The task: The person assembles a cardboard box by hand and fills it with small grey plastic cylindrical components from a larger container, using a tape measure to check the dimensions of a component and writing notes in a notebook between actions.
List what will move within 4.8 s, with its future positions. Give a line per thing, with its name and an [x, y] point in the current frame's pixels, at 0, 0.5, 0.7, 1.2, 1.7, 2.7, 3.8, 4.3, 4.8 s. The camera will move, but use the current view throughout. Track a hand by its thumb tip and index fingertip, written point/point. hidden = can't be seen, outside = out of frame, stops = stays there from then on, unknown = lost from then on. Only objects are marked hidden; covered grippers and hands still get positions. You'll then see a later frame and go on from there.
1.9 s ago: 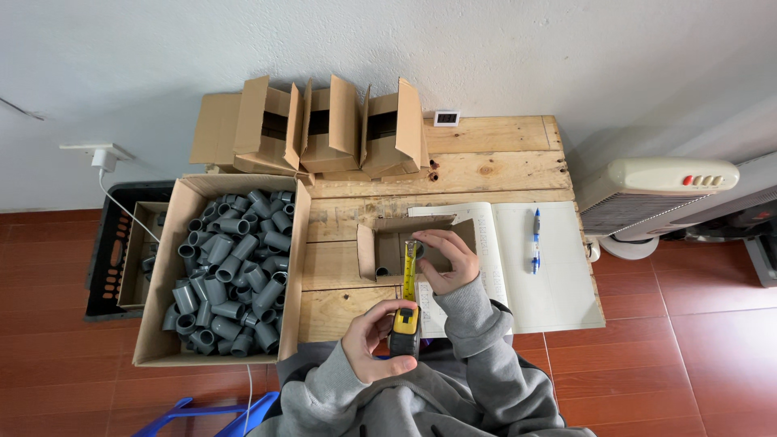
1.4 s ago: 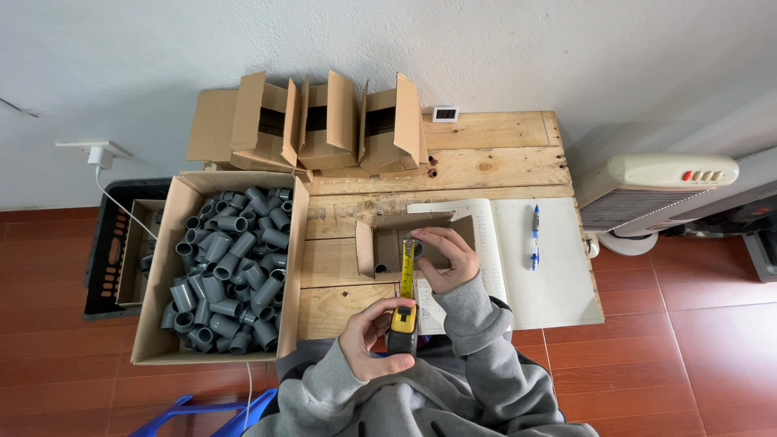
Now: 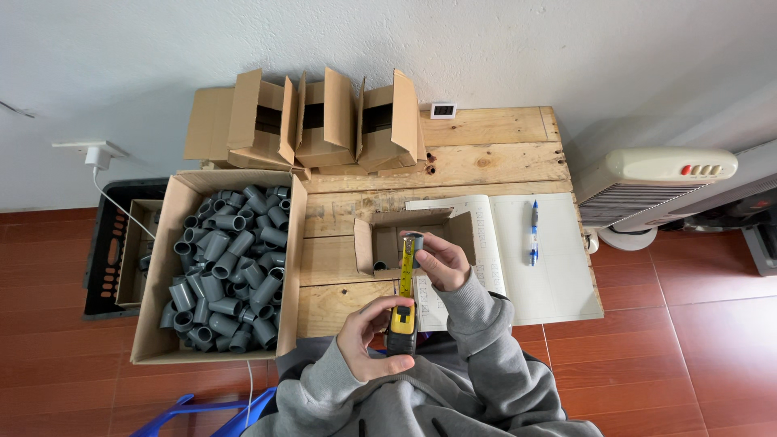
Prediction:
right hand: [418, 254]/[406, 236] [418, 256]/[406, 236] [419, 256]/[406, 237] [419, 256]/[406, 237] [426, 248]/[406, 230] [431, 245]/[407, 233] [421, 250]/[419, 227] stops

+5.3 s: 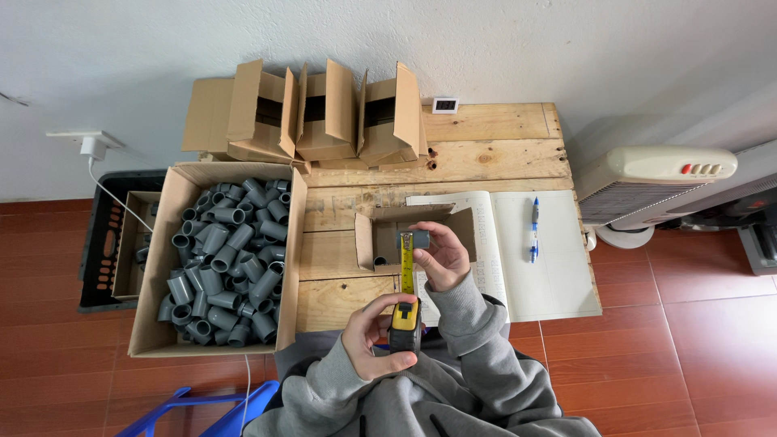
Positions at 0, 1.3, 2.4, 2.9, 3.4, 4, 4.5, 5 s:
yellow and black tape measure: [404, 327] [335, 275] [325, 273] stops
blue and white pen: [534, 229] [534, 229] [534, 229] [540, 207] [552, 204] [527, 202] [535, 203] [533, 223]
grey plastic pipe fitting: [414, 240] [403, 232] [379, 248] stops
left hand: [416, 358]/[415, 301] [364, 276]/[330, 251] [378, 276]/[375, 272] [378, 269]/[378, 268] stops
right hand: [415, 252]/[421, 227] [412, 241]/[409, 219] [433, 219]/[427, 209] [535, 209]/[538, 199] [524, 194]/[520, 186] [501, 199]/[510, 223] [511, 198]/[511, 206] [551, 216]/[530, 201]

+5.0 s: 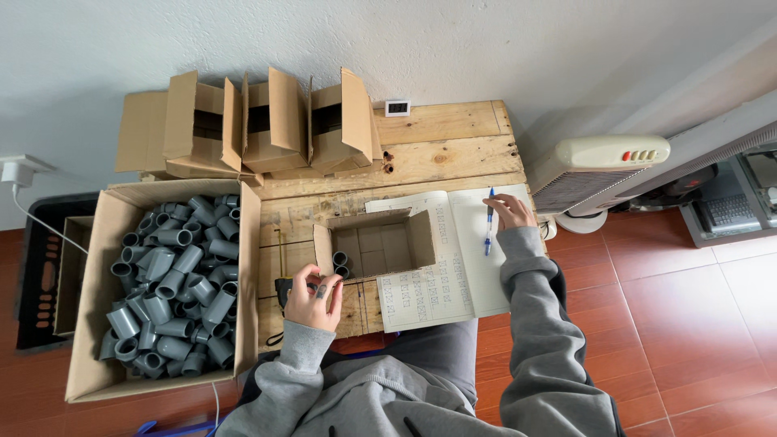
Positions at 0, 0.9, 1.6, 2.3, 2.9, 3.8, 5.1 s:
yellow and black tape measure: [284, 290] [284, 290] [285, 295] [296, 292] [356, 323] [363, 330] [361, 330]
grey plastic pipe fitting: hidden hidden [212, 250] [383, 230] [373, 235] stops
left hand: [338, 283]/[338, 278] [318, 293]/[314, 277] [311, 309]/[294, 291] [318, 294]/[295, 269] [369, 355]/[362, 297] [376, 359]/[371, 303] [374, 361]/[369, 303]
right hand: [506, 212]/[485, 200] [286, 255]/[275, 250] [209, 266]/[215, 245] [376, 242]/[382, 219] [371, 244]/[373, 223] [379, 248]/[374, 228] [380, 246]/[370, 230]

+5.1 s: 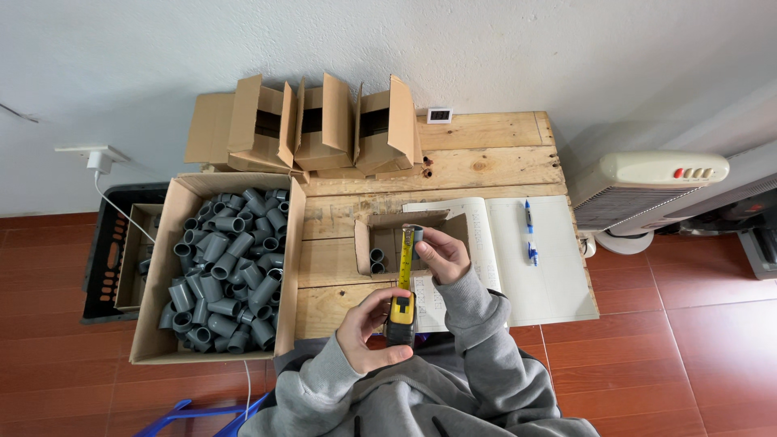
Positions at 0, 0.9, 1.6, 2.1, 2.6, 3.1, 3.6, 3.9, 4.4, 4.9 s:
right hand: [419, 245]/[410, 229] [420, 246]/[412, 229] [424, 243]/[409, 223] [434, 235]/[406, 227] [431, 237]/[403, 229] [431, 237]/[403, 230] [431, 238]/[403, 231] [428, 239]/[413, 223] [417, 250]/[426, 225] [417, 251]/[425, 226]

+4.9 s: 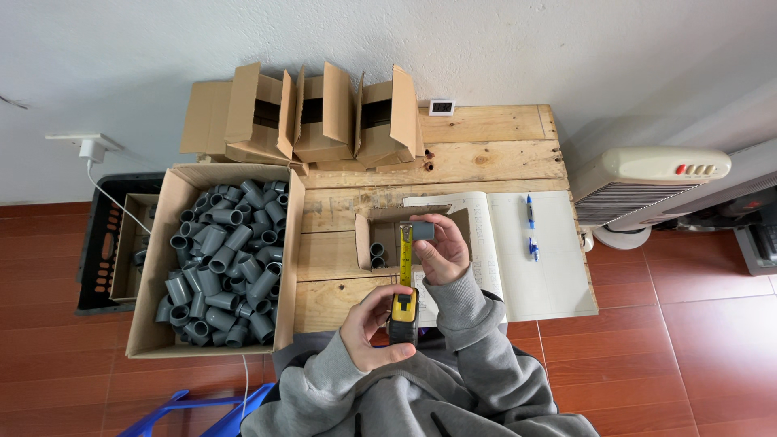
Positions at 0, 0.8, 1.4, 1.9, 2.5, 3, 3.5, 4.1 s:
yellow and black tape measure: [403, 317] [403, 318] [338, 280] [335, 269] [326, 271] stops
blue and white pen: [531, 227] [531, 227] [531, 227] [531, 227] [531, 227] [530, 206] [562, 204] [533, 205]
grey plastic pipe fitting: [418, 231] [417, 231] [419, 231] [389, 231] [377, 234] stops
left hand: [414, 349]/[410, 293] [413, 349]/[409, 293] [355, 288]/[330, 263] [374, 282]/[347, 252] [376, 274]/[360, 269] [374, 275]/[357, 269] [369, 276]/[354, 271] [367, 275]/[353, 275]
right hand: [418, 245]/[427, 219] [418, 244]/[426, 219] [428, 232]/[427, 217] [392, 238]/[396, 223] [382, 233]/[386, 227] [519, 209]/[525, 205] [541, 198]/[543, 183] [503, 198]/[504, 201]

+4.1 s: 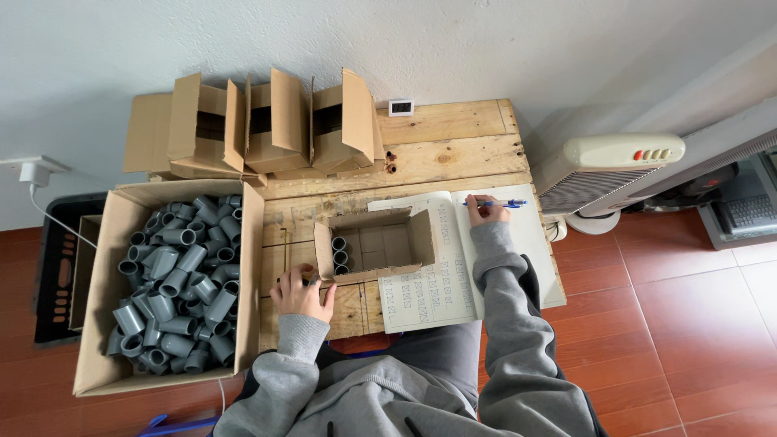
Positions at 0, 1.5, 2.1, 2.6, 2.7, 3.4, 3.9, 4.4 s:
yellow and black tape measure: [295, 285] [295, 285] [307, 284] [304, 286] [304, 287] [300, 290] [327, 323] [348, 326]
blue and white pen: [497, 203] [491, 224] stops
grey plastic pipe fitting: hidden hidden hidden [228, 303] [227, 305] [360, 227] [354, 237] [353, 240]
left hand: [335, 286]/[320, 287] [330, 288]/[321, 283] [324, 293]/[316, 278] [314, 305]/[299, 280] [318, 304]/[302, 277] [320, 301]/[297, 273] [334, 359]/[325, 296] [353, 359]/[350, 302]
right hand: [468, 197]/[469, 200] [517, 218]/[497, 203] [305, 254]/[291, 250] [236, 307]/[226, 297] [236, 306]/[223, 296] [354, 241]/[358, 214] [350, 245]/[355, 225] [361, 248]/[353, 230]

